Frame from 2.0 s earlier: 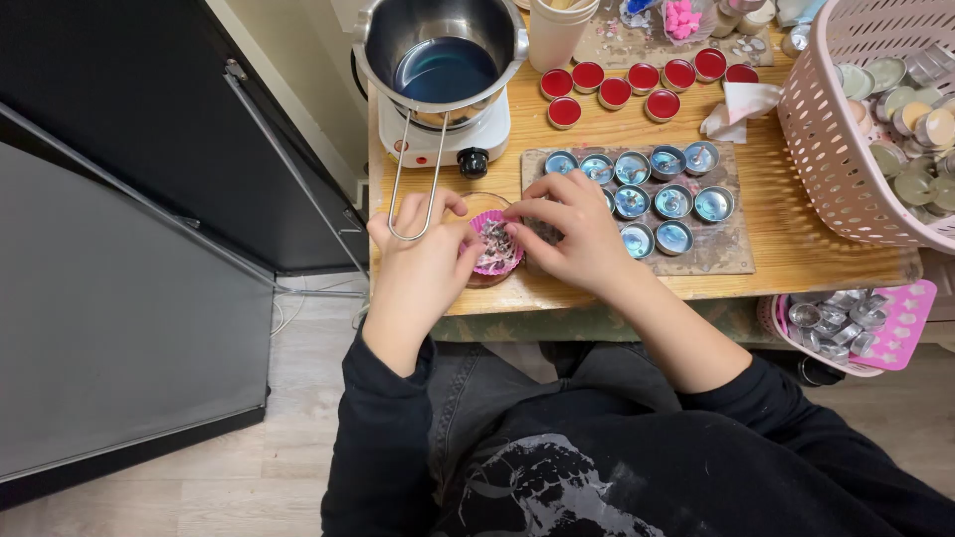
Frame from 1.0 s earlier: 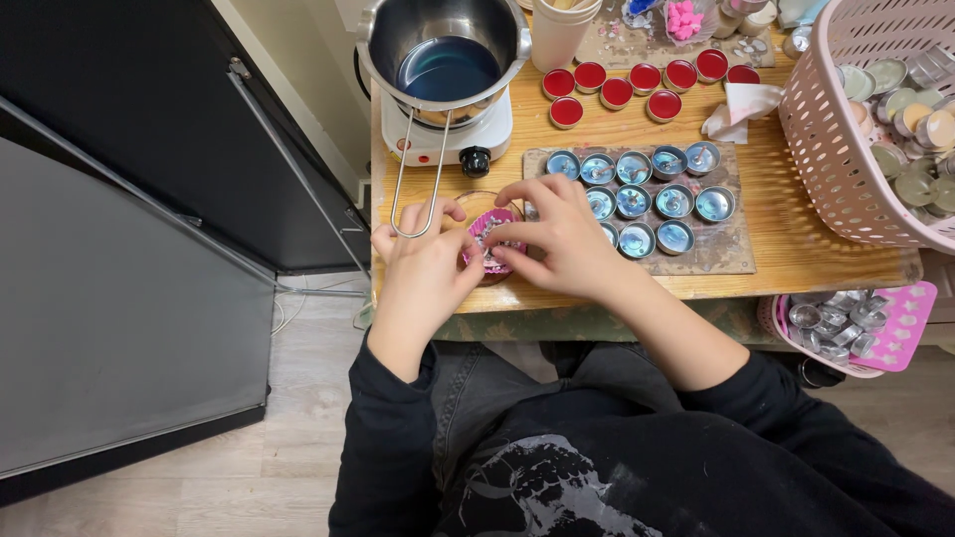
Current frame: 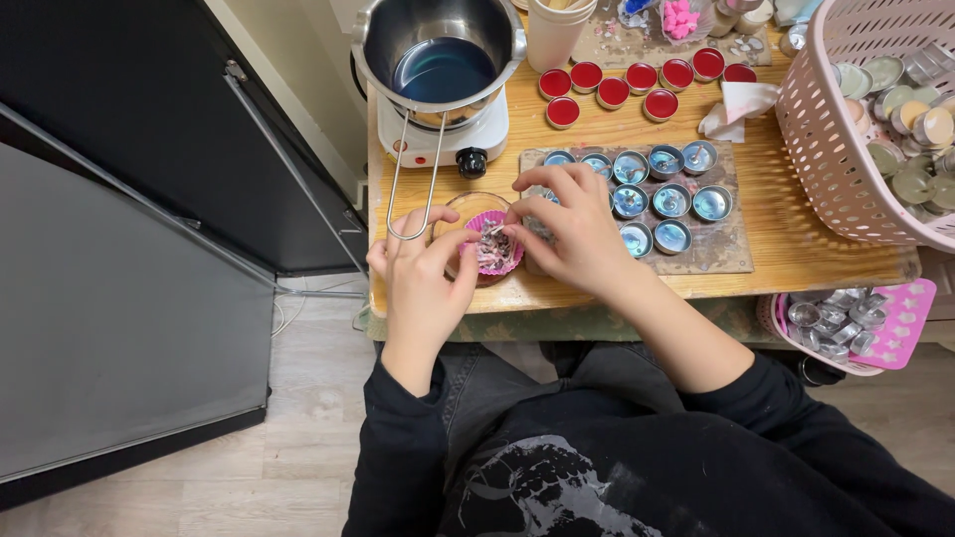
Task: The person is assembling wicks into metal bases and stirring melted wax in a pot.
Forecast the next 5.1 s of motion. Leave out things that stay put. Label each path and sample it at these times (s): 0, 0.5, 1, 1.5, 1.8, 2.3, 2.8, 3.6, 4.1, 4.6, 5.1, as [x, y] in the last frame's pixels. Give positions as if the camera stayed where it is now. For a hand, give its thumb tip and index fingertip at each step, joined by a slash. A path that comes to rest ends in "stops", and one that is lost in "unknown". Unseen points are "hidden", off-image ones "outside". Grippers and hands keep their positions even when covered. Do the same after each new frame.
left hand: [473, 251]/[474, 242] [476, 257]/[471, 253] [473, 250]/[471, 242] [500, 248]/[491, 238] [497, 245]/[489, 237] [483, 242]/[479, 241] [514, 253]/[496, 225] [503, 246]/[493, 242] [502, 253]/[493, 252] [478, 239]/[480, 233] [503, 274]/[481, 258]
right hand: [509, 232]/[515, 219] [514, 240]/[516, 225] [517, 241]/[513, 228] [516, 239]/[515, 230] [514, 238]/[515, 229] [524, 230]/[525, 220] [530, 232]/[534, 220] [523, 246]/[521, 231] [512, 250]/[516, 246] [514, 246]/[517, 237] [503, 238]/[507, 224]

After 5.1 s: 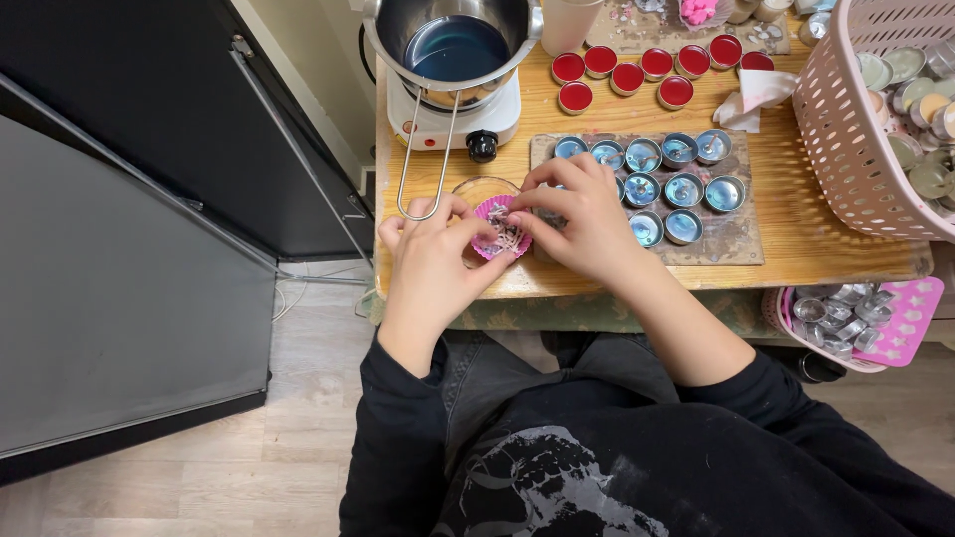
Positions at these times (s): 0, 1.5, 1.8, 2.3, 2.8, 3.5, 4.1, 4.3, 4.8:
left hand: [513, 260]/[491, 243] [498, 227]/[485, 223] [495, 215]/[479, 210] [482, 209]/[467, 201] [463, 233]/[473, 224] [451, 235]/[466, 217] [456, 231]/[464, 223] [457, 232]/[463, 220] [492, 230]/[478, 214]
right hand: [513, 223]/[518, 209] [522, 237]/[520, 211] [517, 245]/[517, 207] [512, 226]/[513, 198] [514, 225]/[502, 203] [484, 242]/[484, 229] [480, 247]/[478, 233] [481, 239]/[487, 229] [491, 213]/[492, 202]

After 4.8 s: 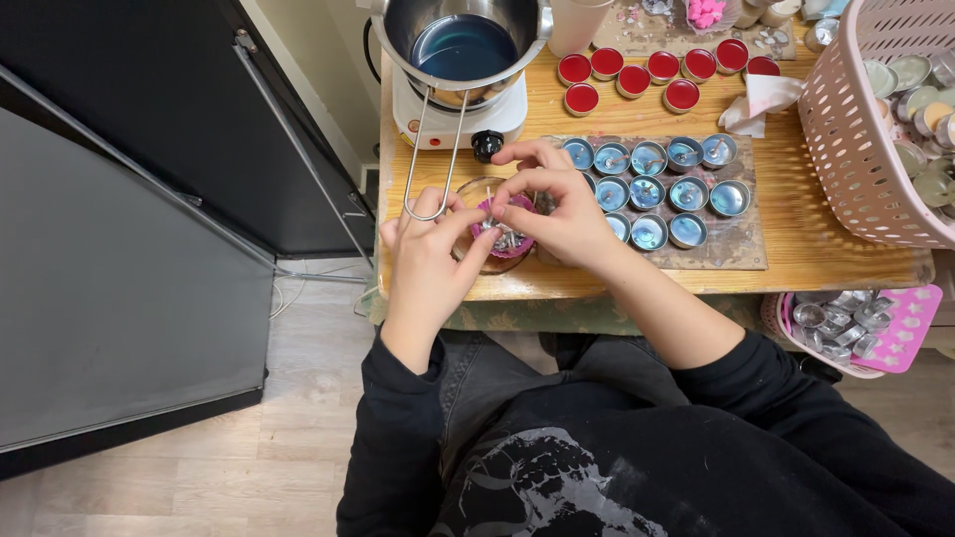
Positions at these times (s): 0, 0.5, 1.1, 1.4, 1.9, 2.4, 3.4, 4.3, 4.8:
wick with metal base: [488, 210] [489, 218] [550, 194] [689, 174] [729, 191] [733, 195] [732, 197] [724, 199] [724, 199]
right hand: [498, 218]/[499, 207] [501, 217]/[492, 200] [566, 198]/[569, 187] [700, 173]/[714, 162] [736, 194]/[747, 181] [740, 199]/[750, 188] [737, 204]/[745, 191] [534, 242]/[527, 225] [527, 240]/[530, 219]

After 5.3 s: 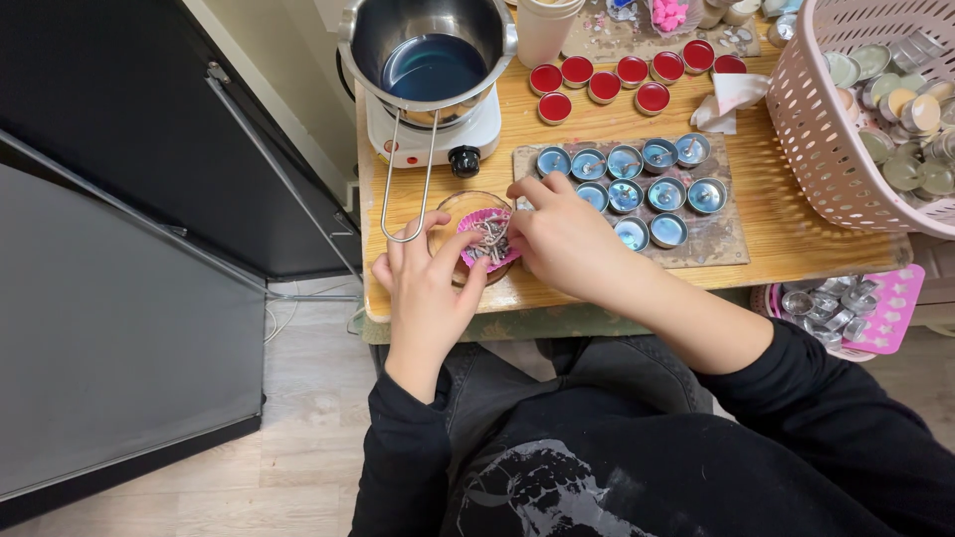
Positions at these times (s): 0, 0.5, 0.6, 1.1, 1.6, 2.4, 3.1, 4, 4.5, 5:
wick with metal base: hidden [504, 239] [510, 236] [552, 235] [606, 227] [597, 236] stops
left hand: [487, 263]/[477, 239] [512, 251]/[498, 236] [516, 250]/[504, 234] [548, 243]/[543, 232] [524, 250]/[504, 220] [493, 248]/[474, 221] [489, 248]/[470, 222] [482, 247]/[465, 226] [482, 249]/[465, 225] [468, 247]/[459, 227]
right hand: [521, 246]/[519, 237] [521, 247]/[515, 231] [522, 243]/[522, 228] [560, 233]/[563, 224] [622, 227]/[624, 215] [616, 243]/[610, 232] [623, 243]/[609, 232] [625, 246]/[616, 233] [626, 250]/[609, 233] [614, 231]/[612, 215]

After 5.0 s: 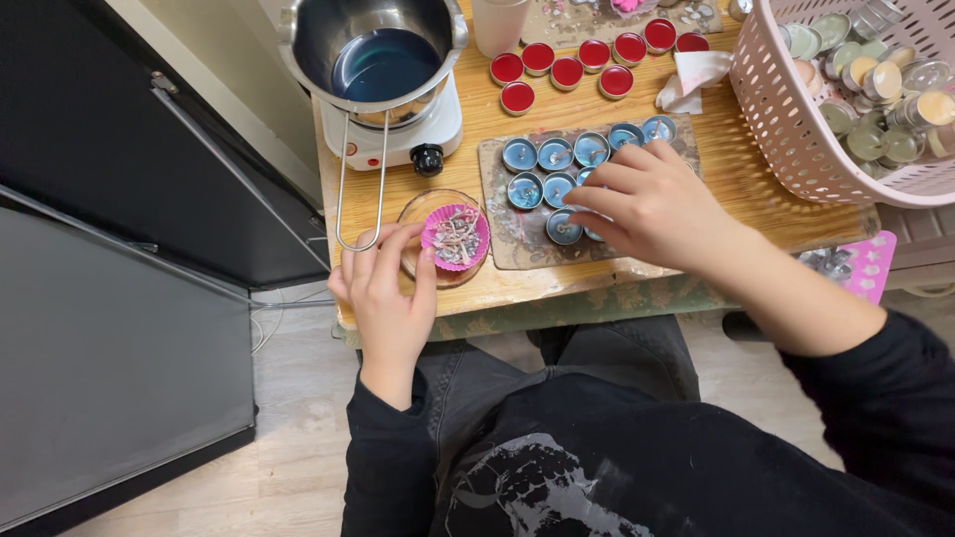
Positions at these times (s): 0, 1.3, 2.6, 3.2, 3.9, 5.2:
pink silicone cup of wicks: [455, 237] [437, 241] [436, 241] [451, 236] stops
wick with metal base: hidden hidden [473, 236] [603, 217] stops
left hand: [431, 249]/[420, 229] [440, 270]/[438, 252] [472, 257]/[457, 244] [478, 244]/[457, 223] [478, 243]/[456, 219] [467, 244]/[447, 224]
right hand: [577, 222]/[573, 205] [462, 265]/[468, 249] [485, 232]/[486, 222] [615, 212]/[625, 200] [607, 224]/[615, 212] [607, 225]/[617, 215]

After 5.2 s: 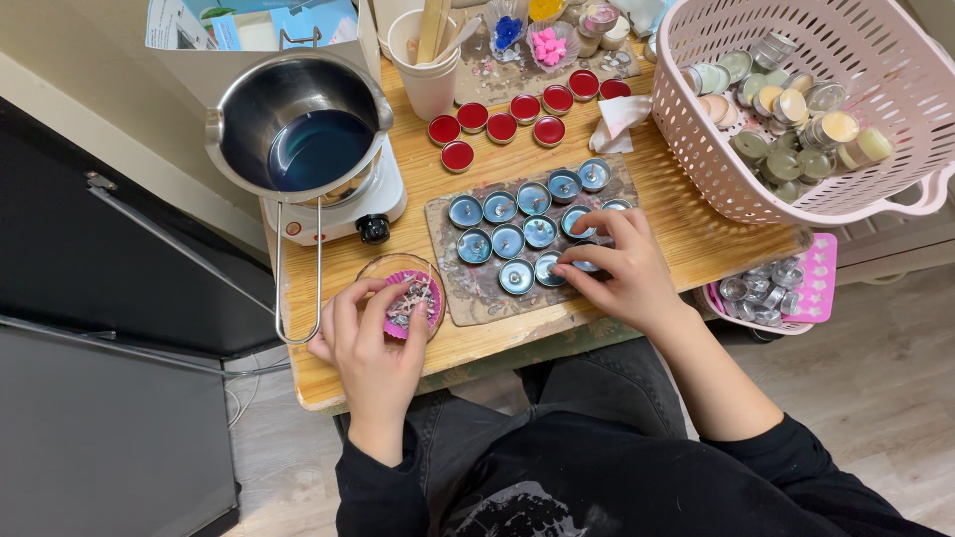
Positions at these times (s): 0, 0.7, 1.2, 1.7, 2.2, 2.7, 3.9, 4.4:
wick with metal base: [551, 270] [540, 275] [532, 280] stops
left hand: [424, 307]/[402, 290] [379, 323]/[389, 318] [391, 325]/[390, 310] [389, 325]/[388, 319] [413, 330]/[409, 323] [408, 326]/[404, 323] [412, 326]/[409, 317] [416, 324]/[406, 316]
right hand: [558, 272]/[566, 262] [514, 286]/[513, 271] [426, 326]/[416, 308] [432, 321]/[411, 302] [455, 310]/[428, 297] [456, 316]/[435, 303] [451, 320]/[436, 307] [451, 323]/[436, 309]

